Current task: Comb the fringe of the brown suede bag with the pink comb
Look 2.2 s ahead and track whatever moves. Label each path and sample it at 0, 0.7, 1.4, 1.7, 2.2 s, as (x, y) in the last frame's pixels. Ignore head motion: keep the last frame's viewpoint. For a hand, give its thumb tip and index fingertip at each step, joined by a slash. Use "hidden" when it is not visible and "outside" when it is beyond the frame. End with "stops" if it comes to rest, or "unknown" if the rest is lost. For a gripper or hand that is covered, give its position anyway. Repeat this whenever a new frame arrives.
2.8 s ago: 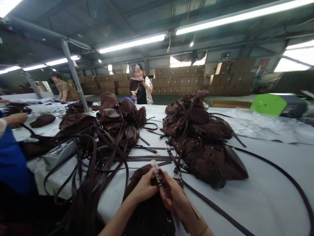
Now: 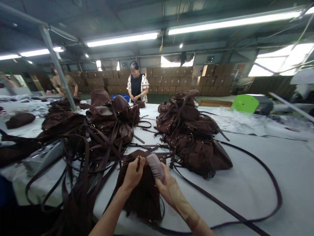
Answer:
pink comb: (160, 177) (152, 188) (186, 177) (178, 184) (176, 164)
brown suede fringed bag: (141, 185) (142, 191) (146, 190) stops
left hand: (144, 159)/(145, 164) (154, 181)/(154, 175) (138, 165)/(135, 167) (154, 178)/(157, 166) (150, 161)/(151, 166)
right hand: (153, 175)/(156, 158) (147, 174)/(144, 168) (178, 178)/(179, 171) (168, 176)/(168, 171) (172, 155)/(170, 155)

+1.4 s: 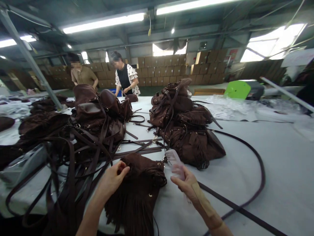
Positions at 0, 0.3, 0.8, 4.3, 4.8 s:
pink comb: (180, 172) (172, 180) (168, 161) (161, 183) (153, 178)
brown suede fringed bag: (137, 191) (136, 192) (138, 192) (127, 197) (121, 198)
left hand: (128, 165)/(126, 168) (146, 176)/(150, 163) (142, 159)/(144, 164) (130, 153)/(132, 161) (144, 147)/(142, 155)
right hand: (171, 175)/(172, 167) (161, 173)/(161, 167) (163, 152)/(161, 151) (156, 175)/(154, 164) (129, 176)/(132, 169)

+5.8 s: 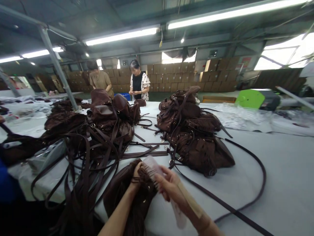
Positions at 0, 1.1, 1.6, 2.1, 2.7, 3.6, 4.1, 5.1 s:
pink comb: (162, 184) (177, 182) (172, 170) (171, 194) (180, 190) (164, 203) (169, 181) (149, 188)
brown suede fringed bag: (132, 195) (134, 192) (137, 188) (137, 191) (138, 189) (148, 188) (150, 186) (146, 190)
left hand: (147, 162)/(146, 167) (142, 184)/(140, 186) (164, 171)/(161, 176) (165, 164)/(163, 165) (164, 177)/(162, 186) (133, 187)/(127, 185) (147, 193)/(144, 201) (132, 190)/(130, 203)
right hand: (156, 180)/(154, 173) (167, 173)/(167, 167) (161, 166)/(163, 157) (154, 170)/(153, 176) (176, 168)/(167, 173) (160, 193)/(159, 198) (168, 175)/(168, 178) (143, 194)/(146, 171)

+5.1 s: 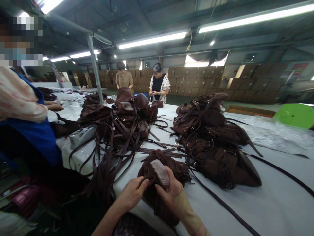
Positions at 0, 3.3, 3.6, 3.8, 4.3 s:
pink comb: (164, 180) (144, 197) (173, 185) (172, 190) (170, 193)
brown suede fringed bag: (161, 182) hidden hidden (158, 177) (158, 176)
right hand: (158, 184)/(162, 165) (148, 191)/(144, 182) (167, 176)/(164, 174) (169, 180)/(169, 177) (167, 185)/(167, 182)

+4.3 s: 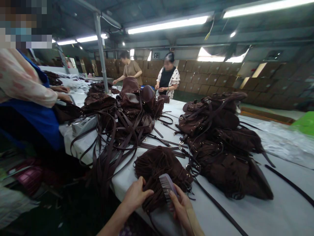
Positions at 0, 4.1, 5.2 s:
pink comb: (172, 197) (193, 221) (173, 196)
brown suede fringed bag: (159, 176) (161, 167) (158, 170)
left hand: (151, 190)/(146, 186) (161, 183)/(155, 174) (169, 177)/(165, 182)
right hand: (169, 188)/(169, 183) (193, 215)/(187, 208) (153, 177)/(155, 180)

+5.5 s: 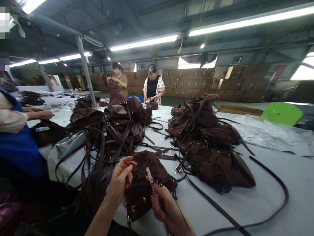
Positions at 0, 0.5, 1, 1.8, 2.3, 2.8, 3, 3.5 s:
pink comb: (156, 193) (157, 212) hidden hidden (164, 216) (180, 205) (183, 213) (166, 202)
brown suede fringed bag: (146, 180) (148, 178) (148, 179) (148, 180) (150, 178) (151, 178) (152, 178) (153, 175)
left hand: (136, 167)/(135, 160) (155, 181)/(157, 186) unknown
right hand: (153, 181)/(152, 194) (157, 194)/(150, 191) unknown

